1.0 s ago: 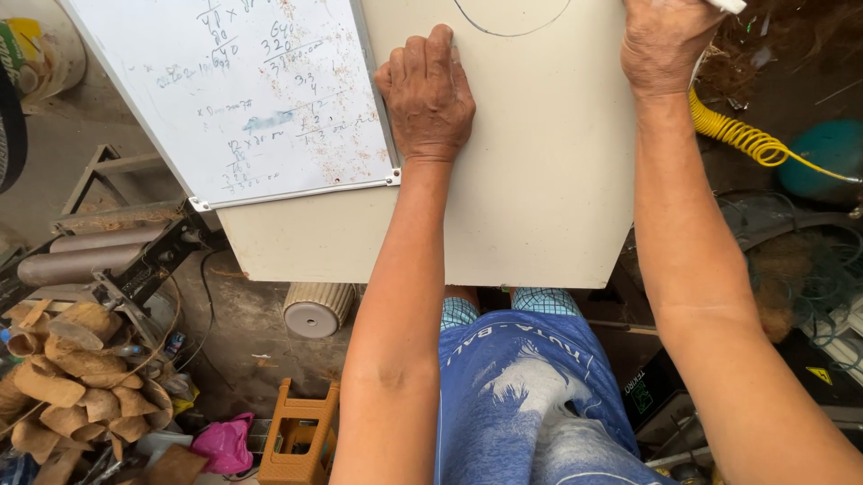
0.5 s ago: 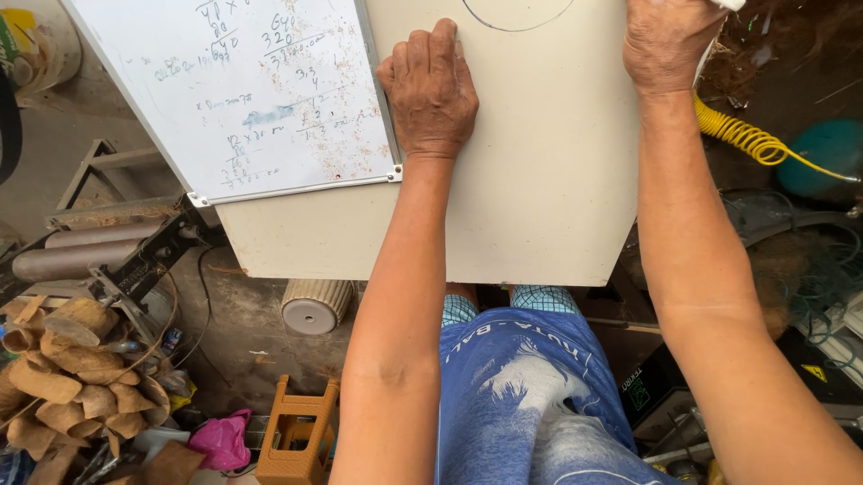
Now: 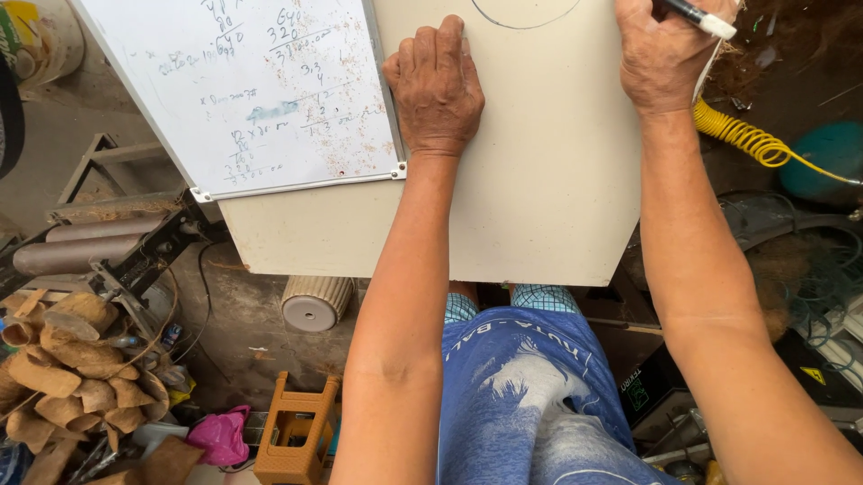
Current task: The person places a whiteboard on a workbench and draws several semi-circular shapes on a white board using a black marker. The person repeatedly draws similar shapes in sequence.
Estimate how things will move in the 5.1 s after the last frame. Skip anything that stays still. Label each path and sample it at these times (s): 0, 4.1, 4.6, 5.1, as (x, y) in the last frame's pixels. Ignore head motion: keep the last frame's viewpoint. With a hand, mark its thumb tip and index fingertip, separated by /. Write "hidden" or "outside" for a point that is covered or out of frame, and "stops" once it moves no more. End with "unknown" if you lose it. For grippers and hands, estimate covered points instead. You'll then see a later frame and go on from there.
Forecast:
black marker with white cap: hidden outside (634, 49) (631, 49)
left hand: (452, 45)/(456, 23) (455, 48)/(458, 27) (449, 59)/(446, 27) (461, 81)/(460, 51)

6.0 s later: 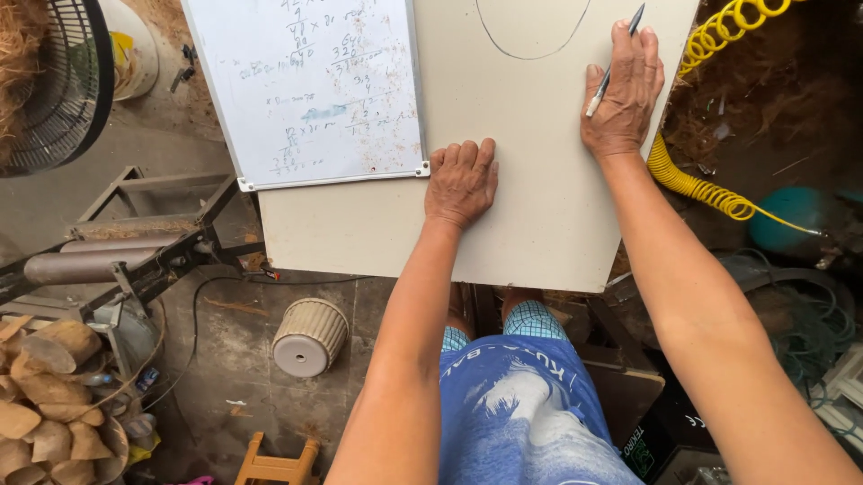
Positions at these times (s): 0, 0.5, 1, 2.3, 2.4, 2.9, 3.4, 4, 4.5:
right hand: (596, 68)/(618, 29) (595, 70)/(617, 31) (594, 71)/(615, 29) (617, 55)/(618, 50) (616, 50)/(620, 46) (622, 58)/(622, 55) (624, 57)/(619, 51) (597, 49)/(602, 62) (585, 67)/(600, 26)

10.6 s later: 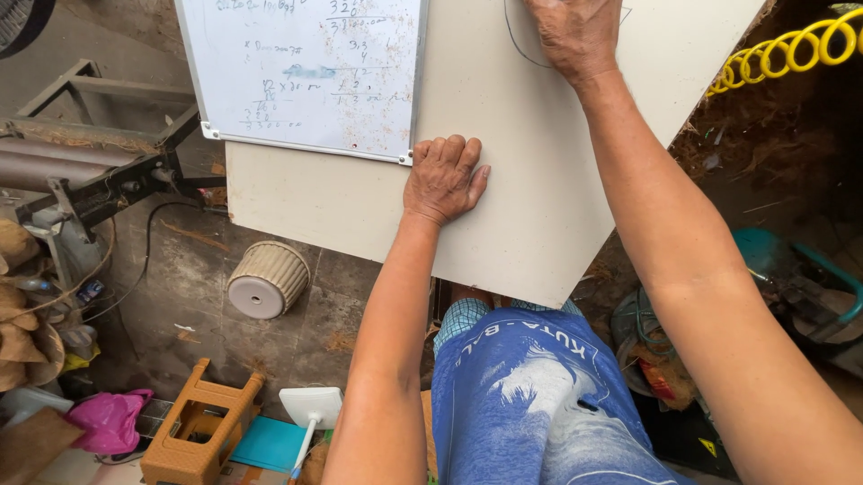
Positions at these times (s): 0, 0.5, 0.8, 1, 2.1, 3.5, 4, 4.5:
black marker with white cap: hidden hidden hidden (543, 15) (606, 65) hidden hidden hidden

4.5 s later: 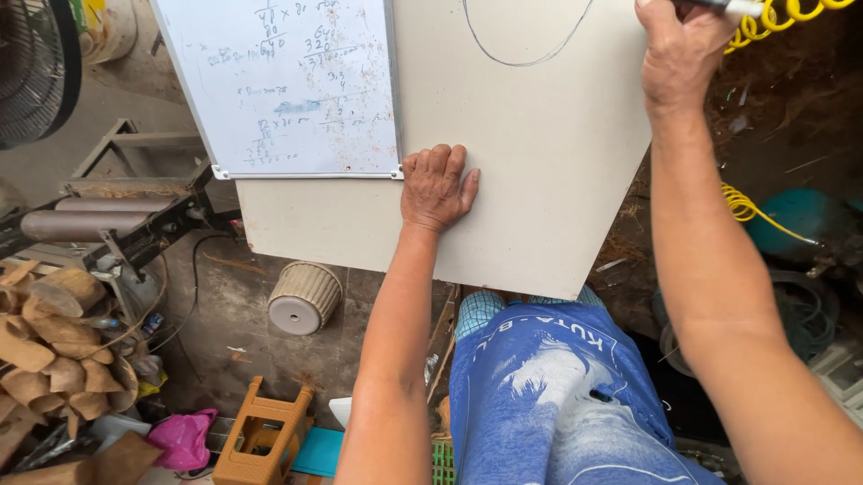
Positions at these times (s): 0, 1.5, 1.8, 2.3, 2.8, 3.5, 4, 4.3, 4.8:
black marker with white cap: hidden (457, 42) (456, 44) (457, 42) (493, 52) (540, 57) (572, 64) (591, 70) (664, 85)
left hand: (472, 172)/(459, 153) (451, 185)/(452, 171) (447, 187)/(451, 176) (447, 186)/(450, 175) (457, 180)/(458, 165) (463, 180)/(457, 166) stops

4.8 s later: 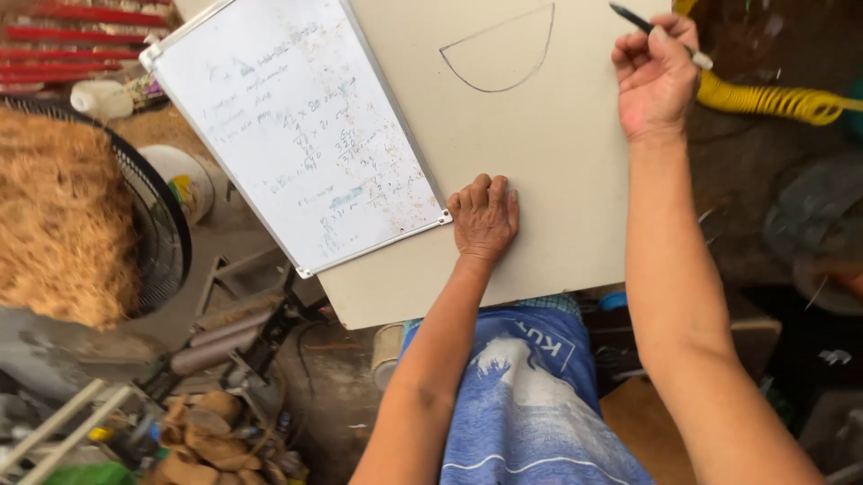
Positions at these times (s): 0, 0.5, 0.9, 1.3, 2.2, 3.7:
black marker with white cap: (659, 36) (664, 41) (655, 38) (638, 34) (629, 34) (617, 39)
left hand: (510, 197)/(499, 184) (520, 167)/(500, 133) (521, 146)/(490, 111) (518, 146)/(487, 110) unknown
right hand: (654, 38)/(659, 25) (647, 39)/(654, 34) (646, 36)/(638, 27) (632, 30)/(629, 25) (648, 21)/(635, 24) (627, 36)/(623, 28)

